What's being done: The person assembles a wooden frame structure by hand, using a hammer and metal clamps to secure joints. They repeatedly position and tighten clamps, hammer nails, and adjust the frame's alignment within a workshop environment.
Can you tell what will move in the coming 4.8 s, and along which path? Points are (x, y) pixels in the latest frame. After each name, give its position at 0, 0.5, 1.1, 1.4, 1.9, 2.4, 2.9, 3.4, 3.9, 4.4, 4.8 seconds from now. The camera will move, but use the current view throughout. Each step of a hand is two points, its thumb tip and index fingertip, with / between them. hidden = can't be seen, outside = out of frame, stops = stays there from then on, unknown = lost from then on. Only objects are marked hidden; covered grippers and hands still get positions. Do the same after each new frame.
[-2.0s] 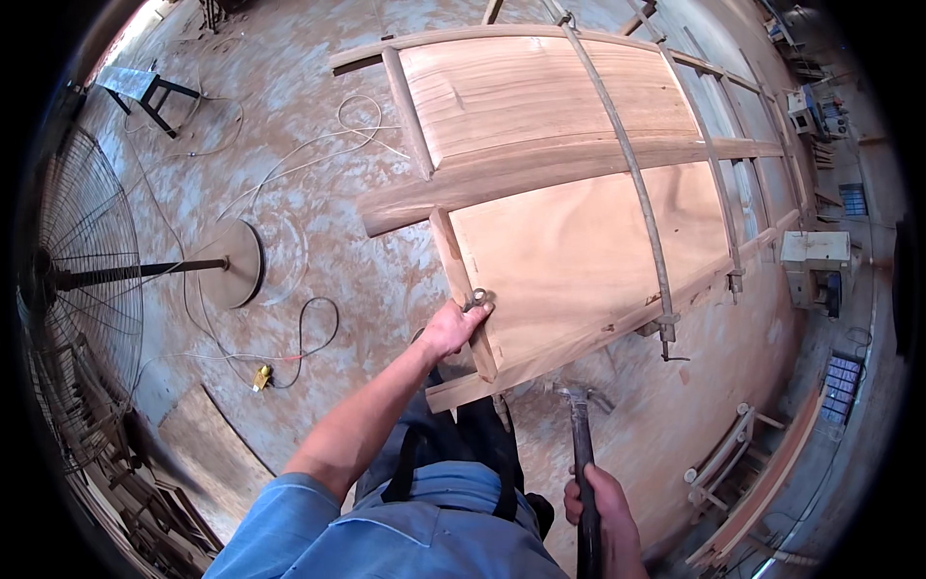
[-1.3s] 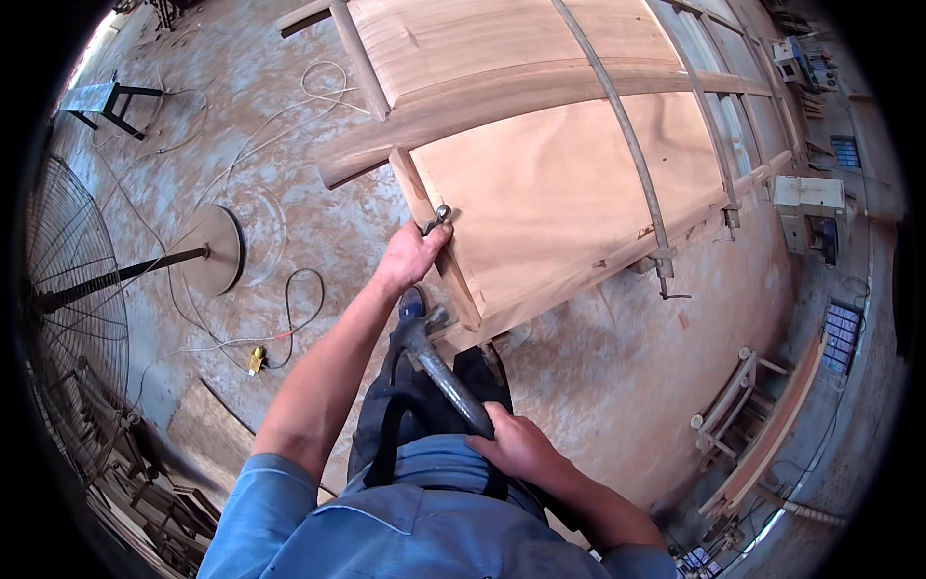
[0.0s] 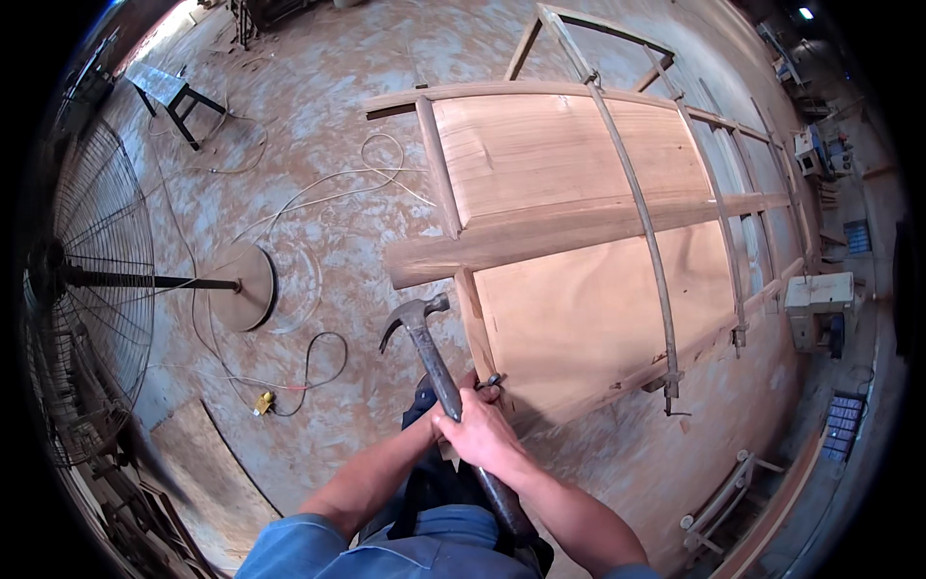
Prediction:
claw hammer with dark handle: (449, 398) (465, 382) (526, 341) (522, 342) (515, 341) (515, 343) (522, 347) (606, 323) (601, 333) (609, 382) (681, 448)
metal ring wrench: (479, 386) (443, 361) (403, 331) (381, 281) (386, 287) (388, 285) (385, 284) (373, 277) (359, 380) (353, 471) (431, 456)
left hand: (491, 387)/(498, 377) (498, 401)/(495, 386) (421, 323)/(418, 325) (412, 262)/(406, 268) (407, 263)/(402, 269) (411, 263)/(405, 269) (408, 261)/(402, 269) (395, 263)/(388, 278) (334, 422)/(333, 431) (359, 469)/(358, 481) (433, 438)/(428, 446)
right hand: (440, 414)/(461, 399) (466, 414)/(474, 402) (520, 347)/(520, 361) (516, 342)/(519, 352) (507, 341)/(514, 349) (508, 342)/(516, 354) (512, 345)/(519, 356) (598, 349)/(609, 353) (588, 368)/(604, 360) (595, 441)/(597, 439) (673, 464)/(673, 462)

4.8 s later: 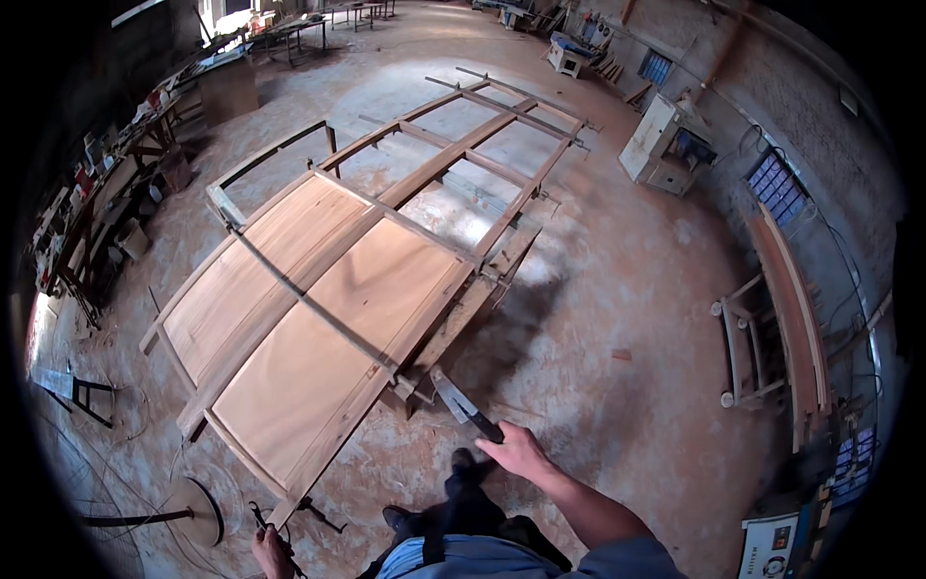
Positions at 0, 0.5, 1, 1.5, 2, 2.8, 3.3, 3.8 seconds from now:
claw hammer with dark handle: (480, 421) (590, 437) (631, 408) (618, 298) (561, 213) (544, 207) (554, 191) (598, 228)
metal ring wrench: (272, 538) (388, 415) (362, 323) (357, 315) (381, 292) stops
left hand: (268, 526)/(271, 533) (380, 386)/(382, 389) (367, 314)/(357, 317) (356, 310)/(341, 306) (383, 296)/(364, 294) (507, 250)/(491, 245) (500, 259)/(488, 252) (508, 243)/(488, 248)
right hand: (480, 442)/(494, 437) (588, 451)/(599, 458) (627, 412)/(632, 430) (609, 299)/(616, 306) (562, 214)/(564, 217) (554, 209)/(557, 211) (564, 193)/(562, 197) (598, 231)/(605, 237)

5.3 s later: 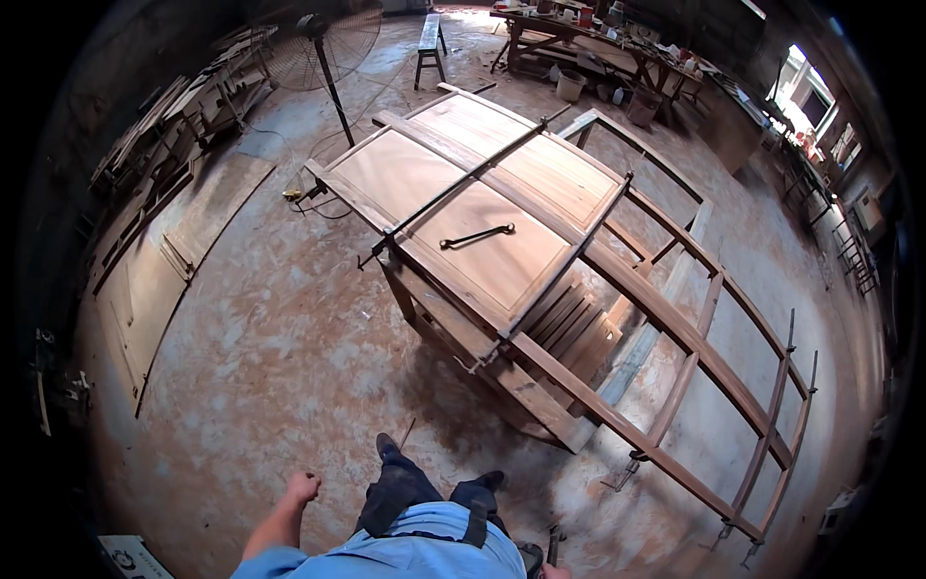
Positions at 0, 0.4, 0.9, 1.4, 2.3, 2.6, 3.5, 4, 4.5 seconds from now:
claw hammer with dark handle: (553, 556) (554, 496) (528, 290) (546, 274) hidden hidden (523, 256) stops
left hand: (318, 481)/(314, 478) (307, 452)/(308, 445) (267, 457)/(268, 453) (284, 454)/(284, 453) (240, 403)/(243, 409) (250, 396)/(260, 411) (208, 284)/(211, 288) (227, 215)/(230, 221) (244, 183)/(247, 185)
right hand: (543, 559)/(542, 568) (546, 480)/(545, 490) (508, 310)/(509, 324) (531, 293)/(543, 300) (321, 280)/(327, 278) (307, 272)/(312, 275) (279, 199)/(288, 206) (292, 188)/(297, 196) (305, 158)/(306, 165)

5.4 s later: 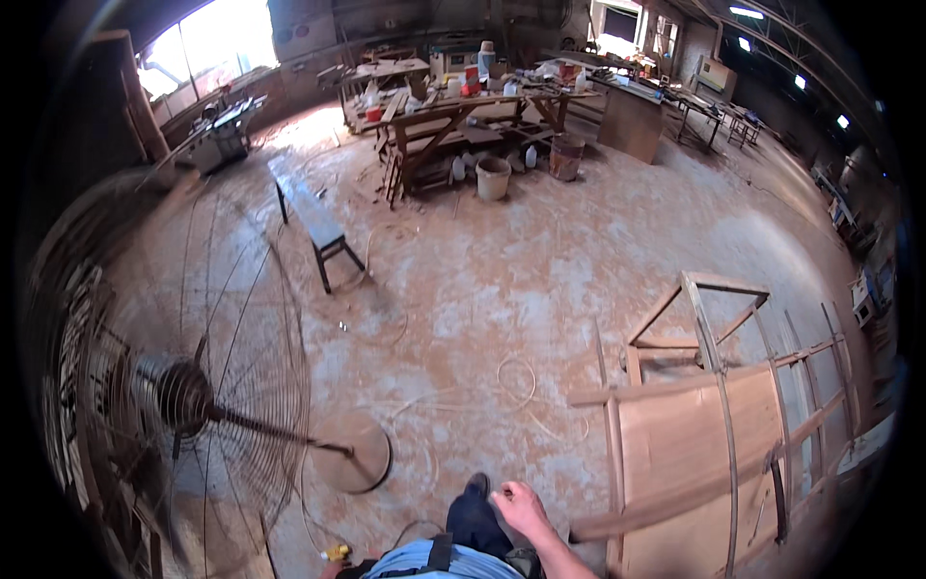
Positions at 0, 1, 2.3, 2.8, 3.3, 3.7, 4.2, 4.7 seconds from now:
left hand: (348, 553)/(344, 547) (407, 309)/(400, 312) (366, 263)/(363, 273) (323, 217)/(321, 226) (301, 198)/(301, 205) (270, 169)/(270, 174) (271, 169)/(270, 174) (280, 150)/(279, 151)
right hand: (493, 494)/(502, 487) (570, 362)/(567, 373) (462, 175)/(463, 180) (371, 134)/(372, 137) (352, 130)/(354, 134) (321, 116)/(324, 119) (320, 111)/(320, 112) (340, 100)/(341, 102)

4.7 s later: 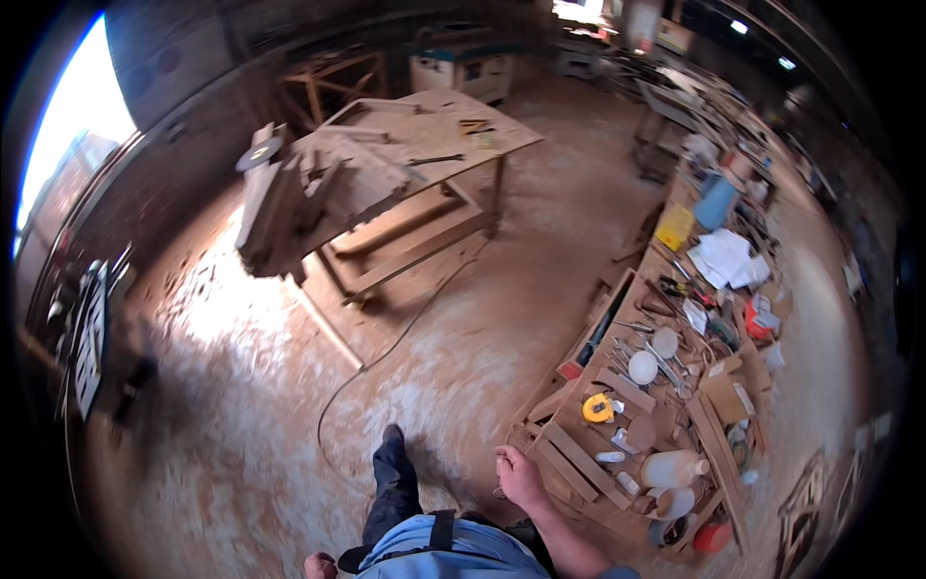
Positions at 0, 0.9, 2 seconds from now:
left hand: (329, 561)/(325, 558) (498, 233)/(504, 206) (622, 175)/(624, 171)
right hand: (498, 458)/(494, 452) (519, 277)/(492, 281) (636, 207)/(639, 218)

